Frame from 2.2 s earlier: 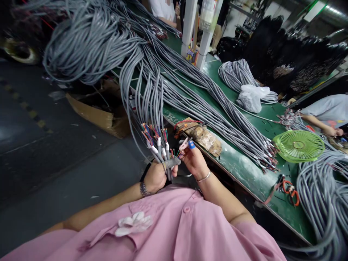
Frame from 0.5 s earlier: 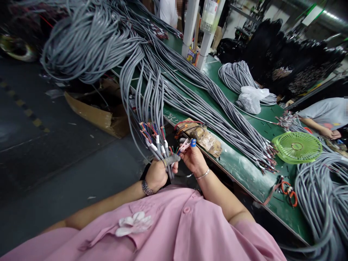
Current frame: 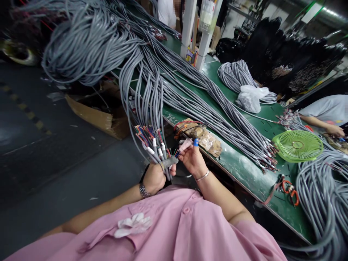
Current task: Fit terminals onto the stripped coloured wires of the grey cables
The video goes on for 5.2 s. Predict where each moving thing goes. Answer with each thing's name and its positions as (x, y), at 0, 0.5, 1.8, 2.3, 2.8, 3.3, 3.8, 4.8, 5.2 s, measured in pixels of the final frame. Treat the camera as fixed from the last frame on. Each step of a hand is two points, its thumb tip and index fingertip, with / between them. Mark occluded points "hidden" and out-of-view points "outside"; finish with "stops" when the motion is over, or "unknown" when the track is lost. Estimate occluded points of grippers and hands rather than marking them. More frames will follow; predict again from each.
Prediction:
right hand: (196, 139)/(185, 144) (191, 140)/(184, 144) (192, 141)/(186, 144) (191, 142)/(185, 143) (191, 142)/(185, 144) (191, 147)/(182, 152) (177, 156)/(179, 158) (189, 152)/(189, 153) (190, 144)/(183, 148)

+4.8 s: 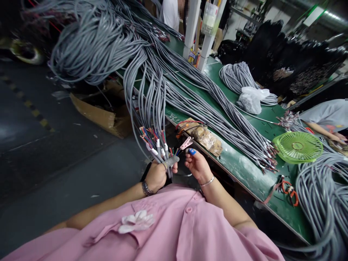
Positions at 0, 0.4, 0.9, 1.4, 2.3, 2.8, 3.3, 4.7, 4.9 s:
bunch of grey cables with stripped coloured wires: (160, 152) (157, 149) (158, 148) (159, 150) (166, 165) (109, 163) (155, 151) (156, 151) (161, 154)
left hand: (177, 159)/(176, 159) (175, 156)/(175, 158) (175, 155)/(176, 156) (177, 157)/(176, 160) (182, 173)/(181, 174) (128, 163)/(133, 174) (175, 161)/(178, 158) (174, 160)/(171, 164) (176, 164)/(173, 168)
right hand: (190, 150)/(190, 152) (191, 143)/(185, 147) (194, 138)/(187, 143) (196, 139)/(188, 143) (175, 162)/(175, 159) (196, 158)/(195, 159) (175, 164)/(178, 162) (184, 156)/(181, 158) (176, 159)/(178, 158)

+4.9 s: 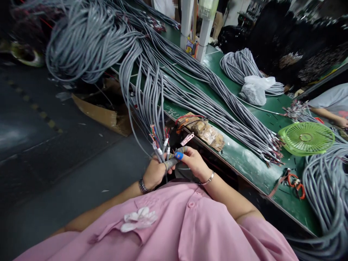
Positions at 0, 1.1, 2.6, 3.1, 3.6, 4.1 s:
bunch of grey cables with stripped coloured wires: (162, 150) (162, 141) (161, 143) (164, 143) (161, 145) (165, 144)
left hand: (177, 160)/(174, 164) (174, 155)/(173, 159) (178, 153)/(177, 156) (180, 153)/(179, 156) (177, 154)/(176, 157) (181, 151)/(180, 155)
right hand: (177, 155)/(178, 154) (195, 137)/(186, 142) (196, 134)/(186, 139) (196, 132)/(186, 137) (194, 135)/(186, 139) (193, 134)/(187, 140)

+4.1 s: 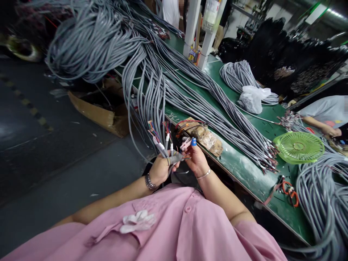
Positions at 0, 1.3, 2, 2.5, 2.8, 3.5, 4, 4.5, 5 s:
bunch of grey cables with stripped coloured wires: (165, 147) (162, 147) (155, 150) (159, 148) (157, 154) (162, 154) (165, 155) (155, 149) (163, 146)
left hand: (181, 156)/(179, 159) (178, 156)/(178, 158) (173, 157)/(172, 158) (177, 156)/(175, 158) (174, 160)/(172, 161) (177, 161)/(176, 164) (178, 164)/(175, 167) (173, 157)/(172, 159) (180, 156)/(179, 159)
right hand: (193, 138)/(187, 144) (193, 138)/(187, 142) (193, 139)/(185, 144) (195, 138)/(186, 144) (187, 147)/(180, 153) (184, 154)/(182, 156) (176, 157)/(179, 158) (185, 149)/(182, 153) (194, 138)/(186, 143)

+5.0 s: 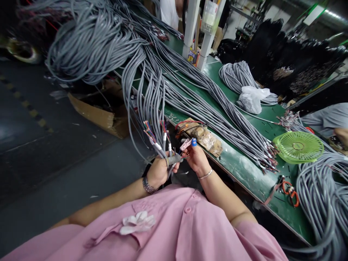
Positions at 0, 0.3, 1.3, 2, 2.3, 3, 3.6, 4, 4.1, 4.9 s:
bunch of grey cables with stripped coloured wires: (163, 146) (165, 147) (162, 147) (164, 157) (160, 154) (161, 155) (154, 151) (160, 147) (162, 146) (160, 150)
left hand: (179, 156)/(178, 160) (180, 158)/(178, 163) (178, 156)/(177, 158) (178, 166)/(177, 166) (176, 162)/(175, 165) (176, 163)/(174, 166) (173, 159)/(172, 160) (178, 157)/(177, 159) (179, 156)/(179, 159) (178, 159)/(178, 161)
right hand: (193, 139)/(186, 144) (194, 138)/(186, 145) (193, 138)/(185, 144) (177, 160)/(179, 161) (178, 162)/(179, 158) (174, 158)/(177, 159) (191, 146)/(183, 152) (192, 142)/(185, 147) stops

